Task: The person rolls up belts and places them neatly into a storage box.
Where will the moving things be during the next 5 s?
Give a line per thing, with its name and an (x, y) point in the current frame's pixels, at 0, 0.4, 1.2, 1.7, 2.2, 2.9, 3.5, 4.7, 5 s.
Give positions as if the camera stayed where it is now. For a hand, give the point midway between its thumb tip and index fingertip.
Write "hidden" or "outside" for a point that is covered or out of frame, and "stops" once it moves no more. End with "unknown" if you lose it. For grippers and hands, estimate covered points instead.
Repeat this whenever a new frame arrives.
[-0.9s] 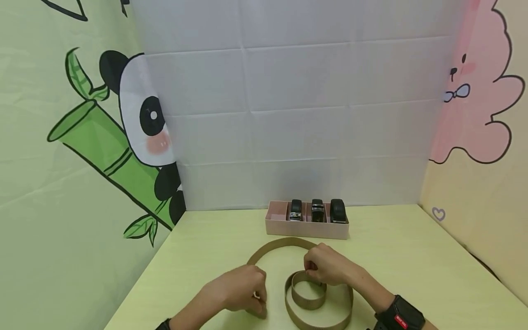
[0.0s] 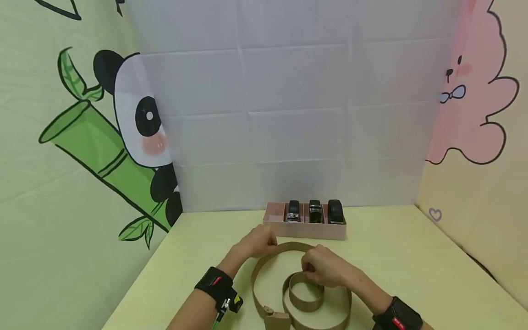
khaki canvas belt: (306, 302) (308, 298) (308, 299) (314, 287) (314, 286) (314, 286) (314, 283) (297, 284) (293, 285)
left hand: (267, 250) (231, 279) (278, 258) (248, 260) (264, 265) (288, 254) (279, 268) (286, 262) (282, 262)
right hand: (298, 274) (301, 270) (301, 272) (307, 265) (307, 262) (307, 262) (305, 260) (299, 272) outside

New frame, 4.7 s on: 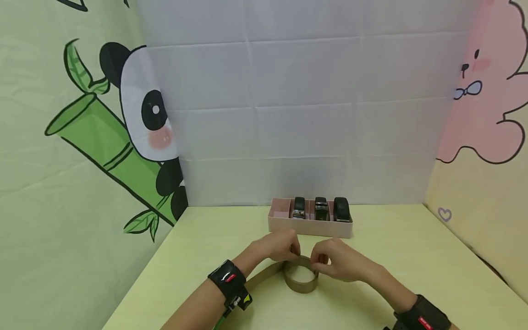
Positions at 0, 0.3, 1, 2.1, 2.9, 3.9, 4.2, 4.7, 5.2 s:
khaki canvas belt: (301, 282) (297, 283) (293, 284) (293, 286) (301, 293) stops
left hand: (290, 259) (286, 259) (280, 260) (277, 263) (284, 269) stops
right hand: (303, 271) outside (316, 321) (341, 277) (353, 264) (322, 280) (316, 270) (312, 268) (310, 266)

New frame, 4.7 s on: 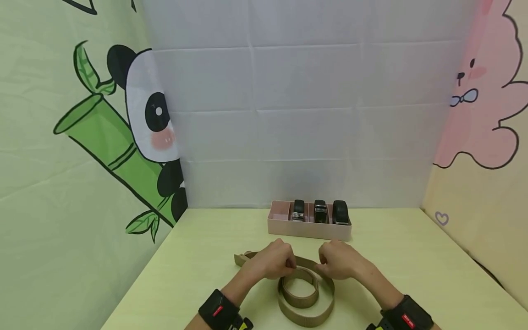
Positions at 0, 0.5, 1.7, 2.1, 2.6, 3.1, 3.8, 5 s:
khaki canvas belt: (301, 297) (301, 297) (307, 299) (307, 296) (317, 285) (317, 282) (317, 282) (296, 259)
left hand: (286, 271) (287, 271) (288, 260) (284, 254) (264, 272) (277, 284) (276, 288) (282, 253)
right hand: (311, 269) (310, 267) (296, 271) (301, 269) (308, 261) (309, 259) (308, 259) (281, 293)

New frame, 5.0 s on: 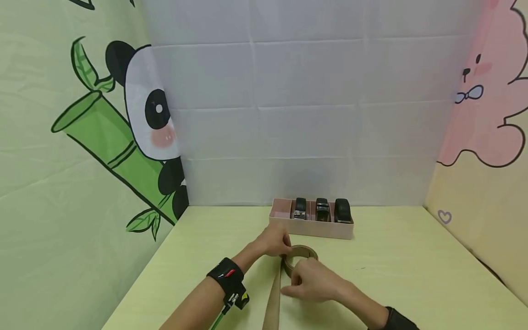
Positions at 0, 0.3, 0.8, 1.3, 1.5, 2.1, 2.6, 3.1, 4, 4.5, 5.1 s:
khaki canvas belt: (298, 258) (298, 268) (298, 274) (301, 278) (301, 280) (302, 282) (305, 286) (307, 287) (308, 262) (305, 256) (290, 229)
left hand: (283, 251) (283, 251) (280, 253) (279, 262) (279, 263) (280, 265) (286, 270) (289, 267) (286, 234) (291, 238) (280, 222)
right hand: (283, 293) (273, 313) (307, 282) (312, 276) (314, 267) (319, 261) (300, 261) (302, 262) (300, 245) (300, 239) (292, 219)

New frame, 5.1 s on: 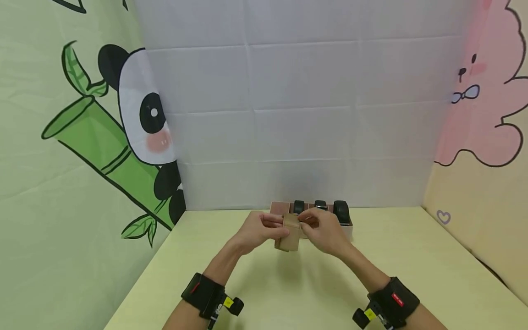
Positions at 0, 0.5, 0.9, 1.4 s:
khaki canvas belt: (289, 233) (283, 200) (279, 200) (277, 208)
left hand: (278, 226) (270, 197) (267, 201) (267, 208)
right hand: (290, 223) (278, 199) (273, 207) (274, 217)

